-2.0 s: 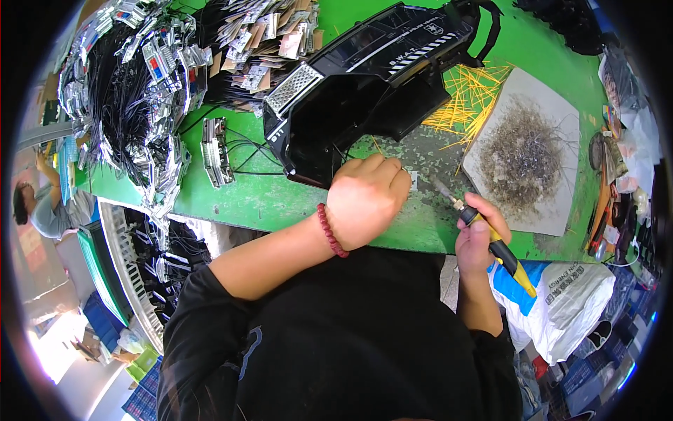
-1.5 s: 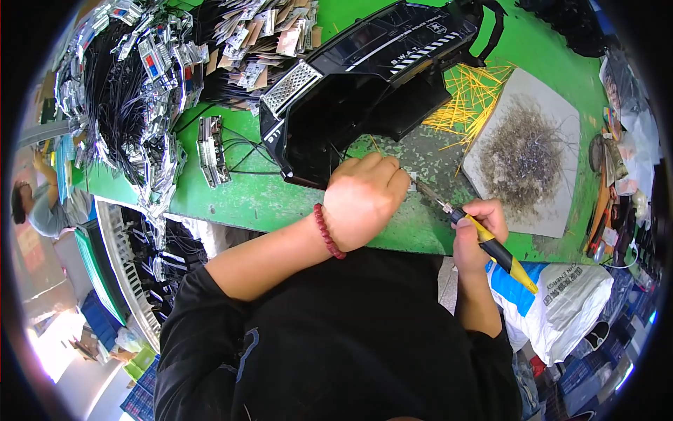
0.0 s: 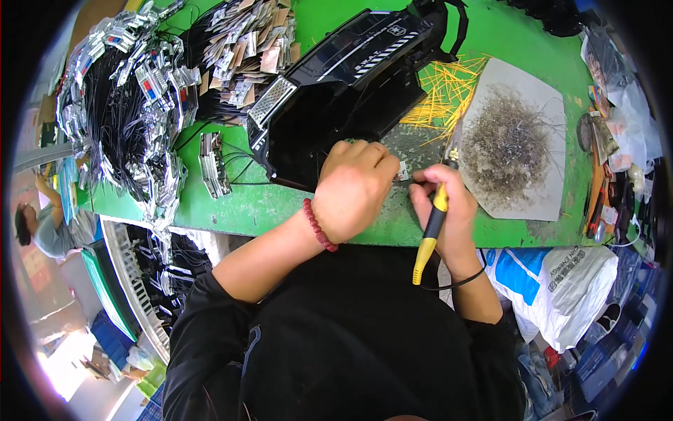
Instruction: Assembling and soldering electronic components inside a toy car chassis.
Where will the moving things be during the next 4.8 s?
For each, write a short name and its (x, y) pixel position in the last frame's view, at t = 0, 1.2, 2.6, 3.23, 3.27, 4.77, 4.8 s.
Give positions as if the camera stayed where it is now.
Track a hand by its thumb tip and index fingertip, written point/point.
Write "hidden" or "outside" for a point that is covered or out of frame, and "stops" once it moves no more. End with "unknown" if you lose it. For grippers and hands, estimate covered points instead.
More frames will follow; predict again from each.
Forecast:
yellow and black soldering iron: (439, 208) (427, 208) (468, 218) (470, 214) (470, 214) (488, 233) (487, 233)
left hand: (383, 183)/(390, 170) (401, 154)/(407, 146) (414, 202)/(407, 192) (411, 196)/(405, 193) (410, 196)/(405, 194) (400, 176)/(399, 173) (400, 175)/(399, 173)
right hand: (412, 185)/(426, 173) (412, 192)/(411, 184) (422, 202)/(448, 185) (423, 206)/(454, 177) (423, 206)/(453, 177) (486, 230)/(476, 198) (482, 226)/(474, 200)

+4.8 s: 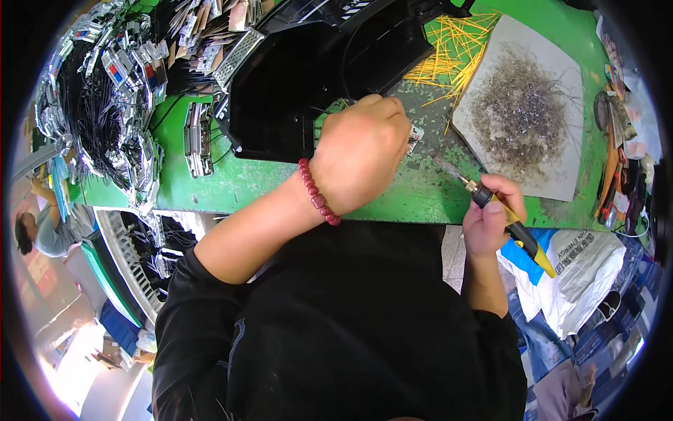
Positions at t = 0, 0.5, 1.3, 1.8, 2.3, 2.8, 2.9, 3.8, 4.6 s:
yellow and black soldering iron: (501, 210) (487, 213) (488, 214) (498, 211) (476, 189) (492, 195) (508, 183) (424, 190) (486, 175)
black toy car chassis: (326, 61) (326, 61) (326, 61) (326, 61) (326, 61) (326, 61) (326, 61) (364, 32) (209, 334)
small white circuit board with wire: (414, 138) (414, 138) (414, 138) (414, 138) (415, 141) (411, 163) (427, 150) hidden hidden
left hand: (400, 140)/(398, 137) (399, 141)/(396, 138) (400, 140)/(393, 139) (399, 140)/(395, 138) (397, 141)/(394, 138) (373, 154)/(401, 110) (364, 150)/(396, 109) (323, 31)/(298, 32) (196, 342)/(196, 344)
right hand: (495, 202)/(485, 170) (464, 199)/(478, 190) (463, 198)/(477, 191) (487, 202)/(494, 190) (443, 160)/(451, 145) (418, 171)/(474, 138) (437, 153)/(499, 118) (394, 174)/(376, 151) (457, 131)/(465, 105)

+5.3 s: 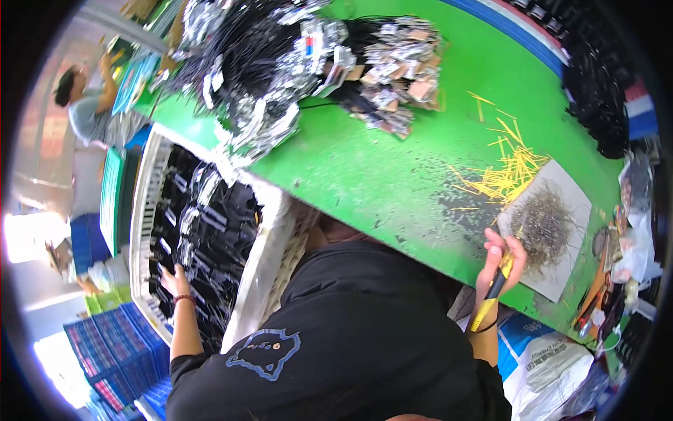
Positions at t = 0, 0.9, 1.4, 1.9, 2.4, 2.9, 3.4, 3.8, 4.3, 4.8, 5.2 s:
yellow and black soldering iron: (502, 274) (489, 241) (442, 145) (453, 147) (512, 275) (486, 262) (497, 261) (478, 260) (513, 274) (545, 303) (561, 282)
small white circuit board with wire: hidden hidden (406, 114) (428, 123) (487, 246) (457, 242) (467, 252) (461, 249) (461, 226) stops
left hand: (176, 263)/(162, 264) (378, 105)/(379, 101) (394, 124)/(400, 113) (391, 95)/(400, 87) (431, 229)/(435, 225) (412, 214)/(416, 210) (447, 260)/(446, 254) (424, 230)/(430, 225) (452, 217)/(454, 211) (459, 213)/(459, 212) (446, 230)/(454, 227)
right hand: (494, 247)/(508, 236) (470, 217)/(480, 205) (414, 115)/(434, 100) (433, 128)/(444, 106) (493, 264)/(505, 254) (464, 249)/(480, 236) (453, 258)/(483, 239) (449, 253)/(464, 239) (499, 255)/(512, 243) (552, 302)/(551, 275) (558, 256)/(562, 256)

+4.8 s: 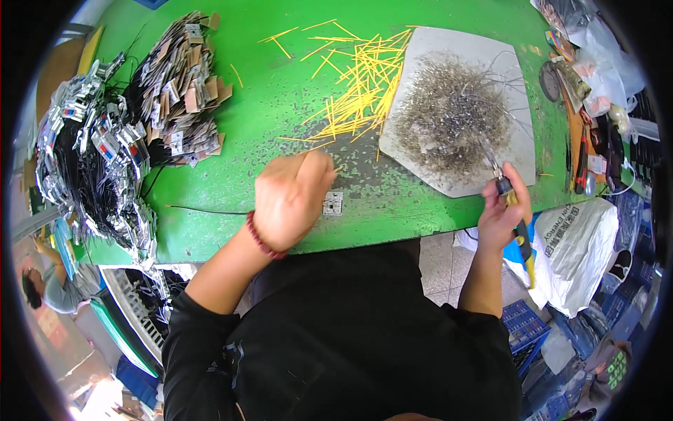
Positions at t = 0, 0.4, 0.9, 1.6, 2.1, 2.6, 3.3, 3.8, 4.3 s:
yellow and black soldering iron: (512, 205) (524, 164) (522, 173) (420, 231) (426, 230) (442, 224) (439, 224) (421, 235) (421, 231)
short yellow wire: (336, 171) (330, 184) (321, 201) hidden hidden (316, 208) stops
short yellow wire: hidden hidden hidden hidden hidden (325, 144) (322, 202) hidden hidden
left hand: (329, 177)/(324, 178) (330, 201)/(333, 194) (315, 204)/(313, 200) (323, 202)/(320, 207) (324, 202)/(319, 205) (323, 153)/(318, 148) (319, 210)/(318, 207) (324, 204)/(322, 206) (326, 204)/(323, 205)
right hand: (521, 204)/(504, 164) (501, 135)/(507, 132) (505, 159)/(513, 146) (388, 232)/(400, 210) (398, 232)/(409, 211) (417, 220)/(427, 205) (416, 222)/(426, 207) (390, 233)/(403, 213) (389, 229)/(400, 213)

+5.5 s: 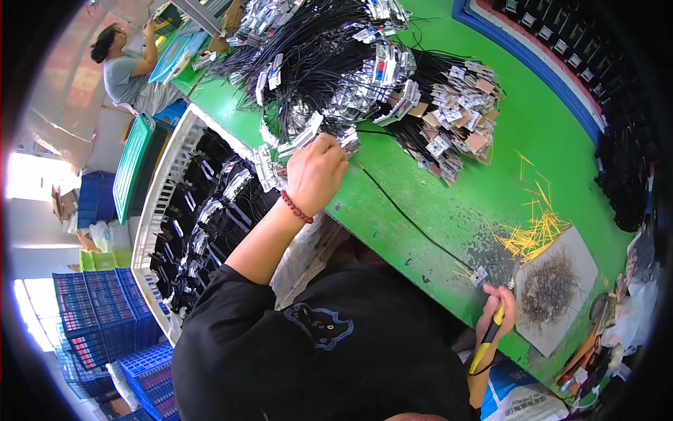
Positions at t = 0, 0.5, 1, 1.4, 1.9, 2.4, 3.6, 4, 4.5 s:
yellow and black soldering iron: (497, 316) (496, 318) (556, 362) (591, 320) (551, 314) (510, 297) (503, 289) (492, 296) (505, 300)
chrome light bar with black wires: (303, 135) (311, 125) (497, 269) (594, 309) (566, 265) (419, 197) (430, 185) stops
left hand: (342, 162)/(341, 157) (311, 138)/(305, 132) (426, 265)/(451, 268) (513, 302)/(525, 307) (501, 245)/(527, 251) (387, 204)/(394, 202) (483, 265)/(487, 259) (466, 259)/(470, 258) (475, 274)/(476, 269)
right hand: (492, 298)/(499, 288) (492, 298)/(499, 288) (554, 352)/(573, 339) (576, 281)/(596, 284) (537, 300)/(547, 293) (505, 279)/(511, 267) (488, 273)/(509, 262) (482, 275)/(503, 264) (493, 276)/(511, 268)

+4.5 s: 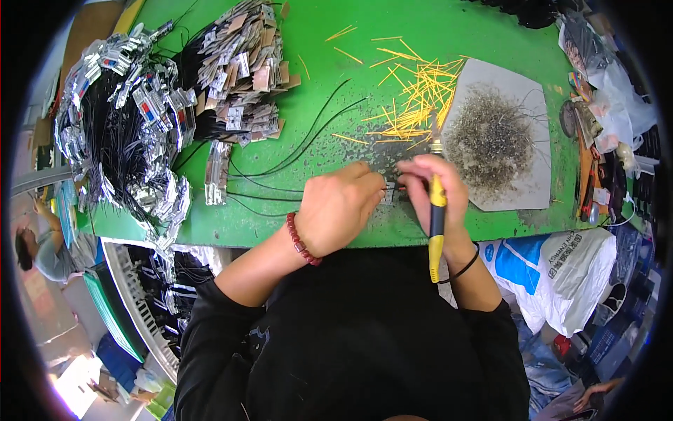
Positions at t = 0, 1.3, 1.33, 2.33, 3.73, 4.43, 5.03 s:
yellow and black soldering iron: (436, 197) (437, 216) (435, 215) (436, 220) (474, 231) (465, 232) (466, 230)
left hand: (377, 197)/(375, 191) (385, 205)/(384, 201) (385, 206)/(384, 201) (381, 198)/(380, 195) stops
right hand: (403, 181)/(413, 161) (404, 204)/(416, 183) (403, 203)/(415, 183) (409, 202)/(416, 185) (454, 225)/(461, 213) (441, 222)/(449, 215) (443, 220)/(451, 214)

